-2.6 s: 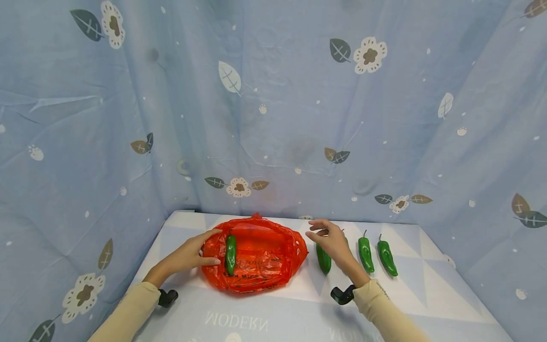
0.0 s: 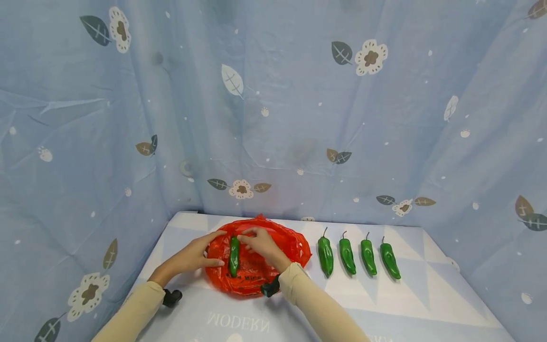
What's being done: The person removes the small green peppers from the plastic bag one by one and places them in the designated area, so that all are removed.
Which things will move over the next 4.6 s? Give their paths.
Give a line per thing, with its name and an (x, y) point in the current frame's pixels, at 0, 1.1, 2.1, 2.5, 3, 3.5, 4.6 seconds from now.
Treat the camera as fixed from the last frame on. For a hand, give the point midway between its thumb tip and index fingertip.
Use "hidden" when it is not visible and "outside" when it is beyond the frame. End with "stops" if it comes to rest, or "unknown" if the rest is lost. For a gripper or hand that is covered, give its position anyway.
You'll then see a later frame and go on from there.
small green pepper: (234, 256) (233, 258) (236, 260) (236, 262) (237, 266) (239, 268) (259, 259)
right hand: (236, 237) (228, 243) (232, 243) (231, 244) (232, 246) (234, 246) (256, 239)

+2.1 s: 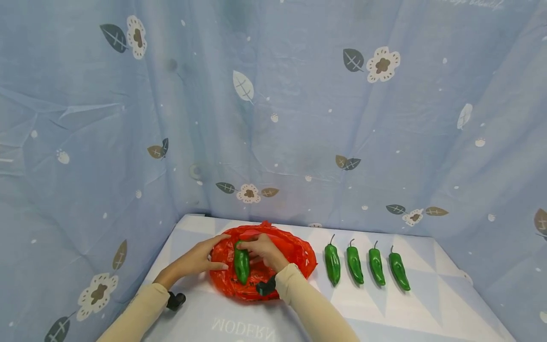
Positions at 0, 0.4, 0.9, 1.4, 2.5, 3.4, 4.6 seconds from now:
small green pepper: (242, 264) (242, 266) (243, 270) (244, 272) (265, 265) (292, 260) (326, 261)
right hand: (238, 247) (238, 248) (238, 250) (240, 251) (262, 244) (290, 239) (325, 241)

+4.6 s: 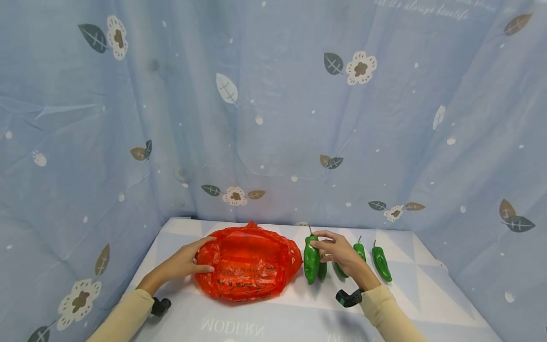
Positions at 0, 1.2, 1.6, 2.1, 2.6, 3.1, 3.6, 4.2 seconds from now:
small green pepper: (311, 259) (358, 266) (374, 268) (390, 271) (402, 274) (403, 271) (398, 267) (396, 265)
right hand: (310, 240) (359, 245) (374, 248) (390, 252) (400, 255) (401, 254) (399, 252) (396, 251)

